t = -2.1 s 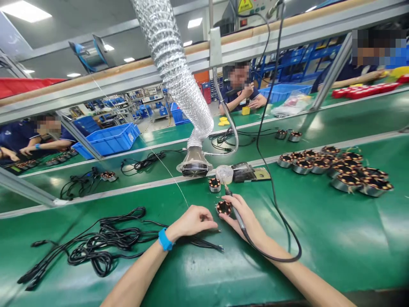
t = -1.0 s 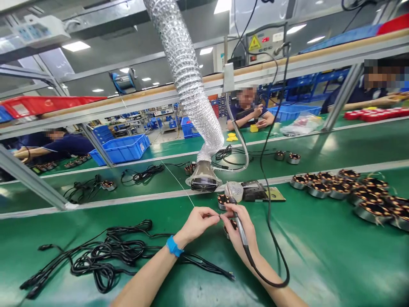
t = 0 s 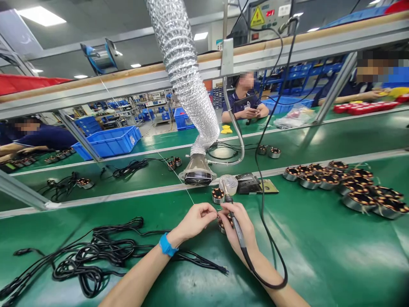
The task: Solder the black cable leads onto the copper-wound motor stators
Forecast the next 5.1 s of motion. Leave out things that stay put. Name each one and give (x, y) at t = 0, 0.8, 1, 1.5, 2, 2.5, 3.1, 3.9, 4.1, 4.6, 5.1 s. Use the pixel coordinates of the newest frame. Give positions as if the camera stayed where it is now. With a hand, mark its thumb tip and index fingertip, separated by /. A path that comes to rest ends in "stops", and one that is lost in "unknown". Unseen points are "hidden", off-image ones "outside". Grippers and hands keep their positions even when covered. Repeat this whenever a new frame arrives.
gray soldering iron: (238, 227) (262, 229) (259, 227) (259, 227) (264, 228) (264, 228) (238, 227) (230, 228) (234, 223) (232, 221) (243, 224)
thin solder wire: (178, 177) (174, 180) (174, 179) (175, 180) (175, 180) (175, 180) (174, 180) (172, 183) (171, 185) (171, 186) (174, 188)
left hand: (222, 214)/(217, 219) (217, 208)/(214, 213) (217, 208)/(214, 213) (217, 208)/(214, 213) (217, 208)/(214, 213) (216, 208)/(214, 213) (216, 211)/(214, 215) (219, 213)/(210, 219) stops
right hand: (223, 213)/(219, 205) (241, 214)/(233, 220) (238, 212)/(231, 220) (238, 212)/(231, 220) (241, 212)/(234, 218) (242, 212)/(233, 218) (224, 211)/(218, 205) (222, 217)/(214, 206) (224, 217)/(218, 203) (222, 214)/(219, 202) (232, 208)/(227, 202)

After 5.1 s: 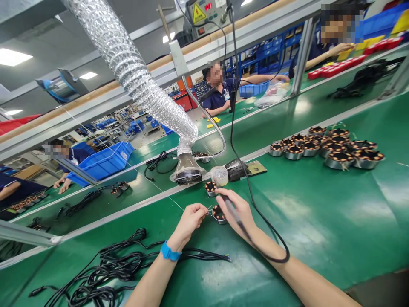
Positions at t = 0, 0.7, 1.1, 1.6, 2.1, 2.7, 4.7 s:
gray soldering iron: (233, 210) (245, 211) (250, 208) (238, 215) (224, 212) (220, 215) (247, 215)
right hand: (220, 198)/(215, 193) (227, 204)/(222, 214) (232, 200)/(225, 209) (220, 203)/(215, 203) (212, 207)/(206, 198) (211, 208)/(203, 199) (232, 204)/(226, 206)

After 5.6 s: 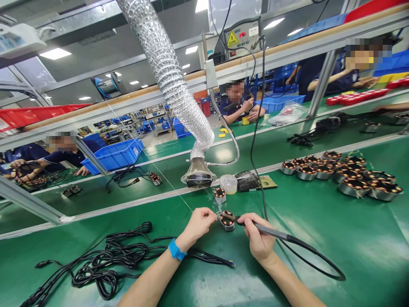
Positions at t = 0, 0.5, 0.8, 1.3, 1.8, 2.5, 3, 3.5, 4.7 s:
gray soldering iron: (262, 229) (262, 229) (260, 229) (259, 228) (258, 229) (257, 228) (232, 207) (230, 210) (237, 225)
copper-wound motor stator: (228, 221) (228, 221) (228, 221) (228, 221) (228, 221) (228, 221) (191, 202) (187, 195) (185, 195)
copper-wound motor stator: (220, 195) (220, 195) (220, 195) (220, 195) (220, 195) (220, 195) (220, 195) (223, 203) (220, 224)
black cable with leads: (161, 239) (162, 239) (161, 239) (161, 239) (161, 238) (160, 240) (177, 234) stops
thin solder wire: (174, 188) (174, 188) (174, 188) (174, 188) (172, 192) (171, 191) hidden hidden (161, 195)
left hand: (218, 216)/(216, 221) (218, 217)/(215, 220) (218, 216)/(216, 221) (220, 217)/(215, 220) (224, 216)/(219, 220) (217, 206)/(214, 219) (186, 190)/(183, 196) (181, 195)/(180, 198) (208, 262)/(202, 259)
right hand: (246, 217)/(237, 223) (245, 217)/(237, 222) (244, 217)/(237, 222) (244, 216)/(237, 219) (244, 216)/(236, 219) (243, 215)/(236, 216) (227, 199)/(221, 191) (226, 206)/(219, 196) (222, 225)/(222, 209)

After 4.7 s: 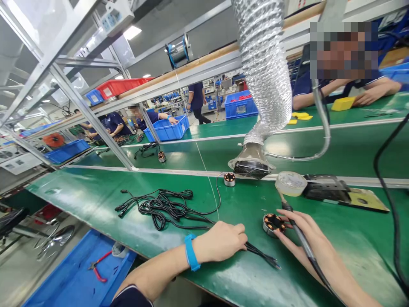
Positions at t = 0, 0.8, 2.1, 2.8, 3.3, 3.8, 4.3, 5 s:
gray soldering iron: (300, 235) (300, 234) (282, 228) (295, 231) (313, 243) (322, 244) (323, 246) (275, 221)
thin solder wire: (207, 173) (219, 170) (217, 171) (216, 164) stops
left hand: (248, 251)/(240, 245) (268, 220)/(264, 221) (271, 231)/(260, 230) (257, 207)/(253, 211) (257, 206)/(253, 212) (258, 206)/(253, 212) (257, 206)/(253, 212) (261, 211)/(256, 216)
right hand: (277, 226)/(280, 210) (277, 223)/(278, 206) (270, 219)/(265, 208) (280, 215)/(276, 204) (289, 223)/(276, 224) (294, 223)/(280, 223) (294, 223)/(280, 225) (263, 210)/(255, 198)

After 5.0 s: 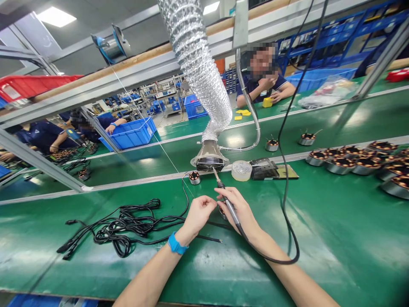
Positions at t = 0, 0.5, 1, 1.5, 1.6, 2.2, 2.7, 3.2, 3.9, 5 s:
gray soldering iron: (230, 207) (229, 210) (266, 218) (263, 218) (262, 218) (271, 219) (269, 218) (236, 211) (231, 213) (245, 215)
right hand: (221, 200)/(213, 191) (222, 205)/(213, 196) (246, 202)/(238, 210) (244, 205)/(237, 214) (243, 205)/(236, 215) (251, 203)/(241, 212) (250, 202)/(240, 210) (225, 202)/(219, 194) (225, 207)/(216, 198) (235, 204)/(231, 201)

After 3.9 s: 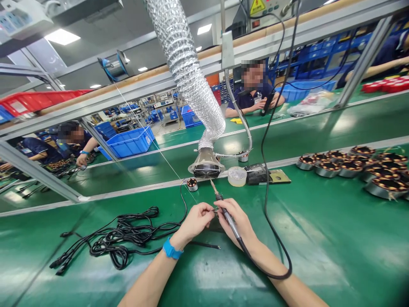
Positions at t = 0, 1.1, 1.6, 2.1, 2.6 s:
gray soldering iron: (228, 217) (241, 219) (259, 234) (265, 226) (267, 228)
right hand: (222, 212)/(213, 204) (231, 208)/(226, 205) (243, 216)/(235, 228) (249, 209)/(239, 221) (250, 209)/(240, 220)

